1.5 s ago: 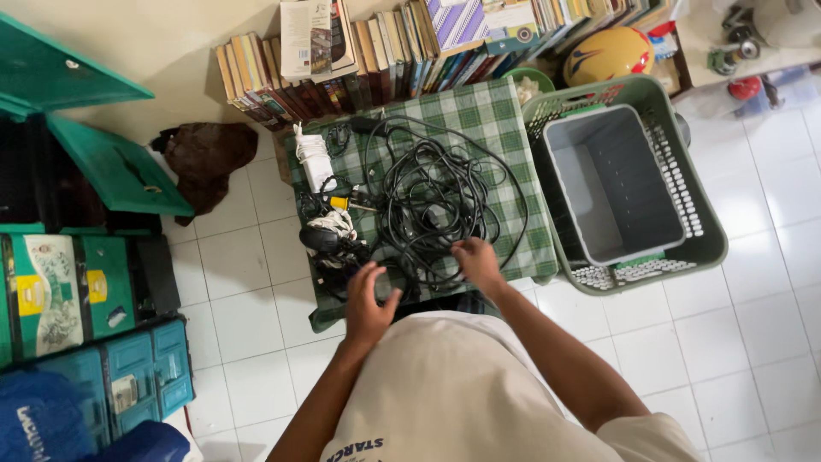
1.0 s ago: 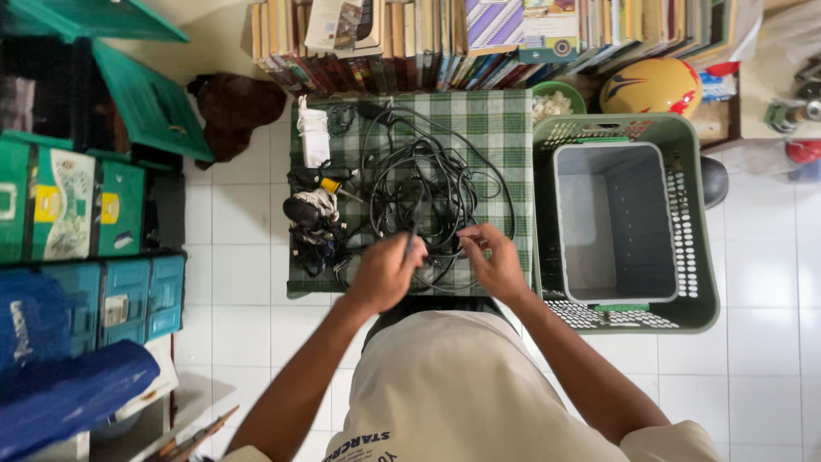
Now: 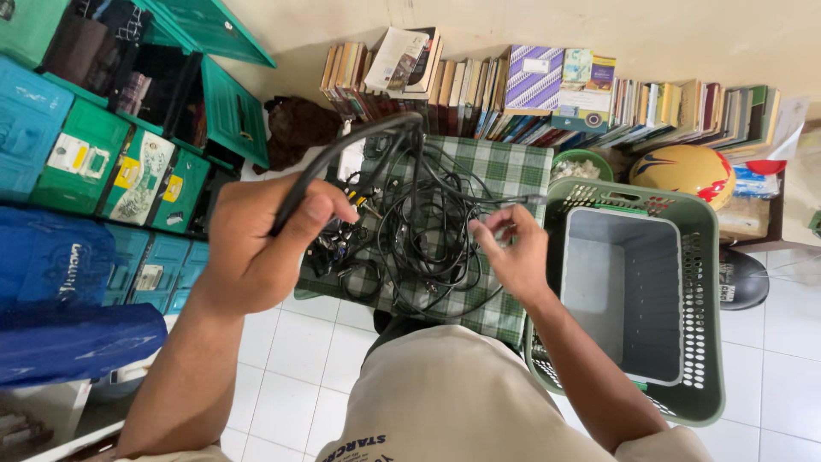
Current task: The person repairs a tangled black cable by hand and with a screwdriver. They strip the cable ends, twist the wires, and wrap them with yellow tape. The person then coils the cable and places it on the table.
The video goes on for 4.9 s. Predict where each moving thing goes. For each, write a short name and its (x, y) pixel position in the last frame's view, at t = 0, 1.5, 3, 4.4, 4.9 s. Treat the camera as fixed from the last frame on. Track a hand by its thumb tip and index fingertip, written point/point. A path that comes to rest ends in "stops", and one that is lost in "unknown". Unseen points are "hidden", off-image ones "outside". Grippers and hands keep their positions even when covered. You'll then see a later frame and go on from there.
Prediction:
thick black power cable with plug: (385, 126) (331, 137) (392, 145) (314, 218) (312, 277)
left hand: (324, 200)/(342, 217) (174, 17)/(171, 34) (267, 258)/(291, 253) (195, 190)/(210, 184) (267, 259)/(245, 183)
right hand: (474, 227)/(487, 227) (455, 259)/(456, 272) (326, 143)/(314, 158) (327, 233)/(320, 238) (282, 284)/(281, 297)

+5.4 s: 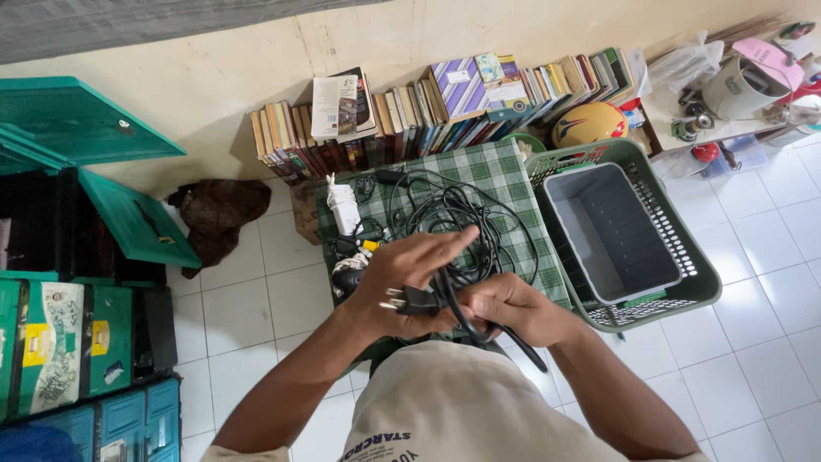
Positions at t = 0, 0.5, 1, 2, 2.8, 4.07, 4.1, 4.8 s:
thick black power cable with plug: (455, 308) (424, 273) (412, 274) (457, 275) (452, 271) (439, 288) stops
left hand: (469, 322)/(471, 225) (382, 270)/(406, 229) (355, 245)/(380, 235) (447, 328)/(480, 285) (433, 277)/(427, 266) (400, 286)/(424, 300) (399, 286)/(424, 290) (387, 300)/(406, 284)
right hand: (474, 301)/(468, 327) (493, 251)/(461, 263) (474, 277)/(472, 293) (485, 257)/(488, 245) (466, 284)/(469, 272) (469, 291)/(465, 282) (468, 293)/(463, 283) (464, 293)/(463, 290)

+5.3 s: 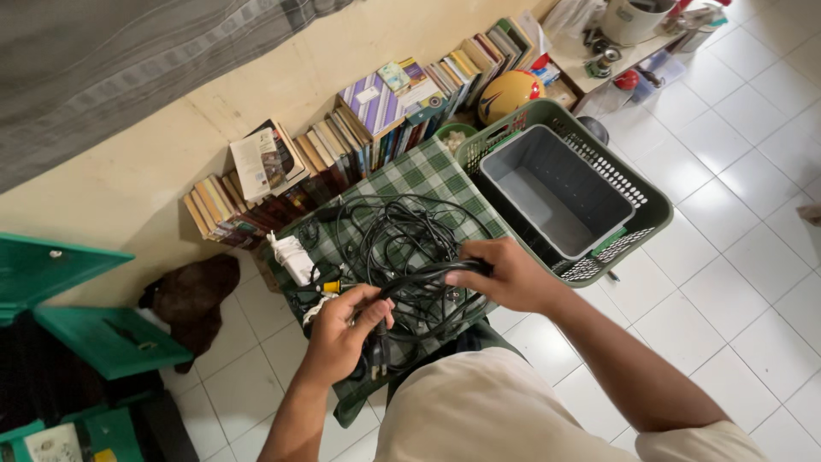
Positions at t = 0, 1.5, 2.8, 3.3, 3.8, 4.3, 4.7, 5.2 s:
thick black power cable with plug: (413, 280) (456, 224) (430, 239) (472, 248) (452, 226) (399, 236) (375, 237) (366, 266)
left hand: (385, 303)/(390, 308) (361, 240)/(366, 242) (357, 261)/(382, 266) (425, 263)/(453, 262) (450, 280)/(444, 271) (394, 303)/(393, 294) (344, 293)/(358, 311) (348, 302)/(363, 320)
right hand: (451, 281)/(479, 281) (535, 157)/(521, 172) (506, 181)/(511, 177) (532, 140)/(539, 143) (527, 132)/(514, 149) (480, 168)/(454, 190) (450, 225)/(435, 221) (417, 247)/(413, 232)

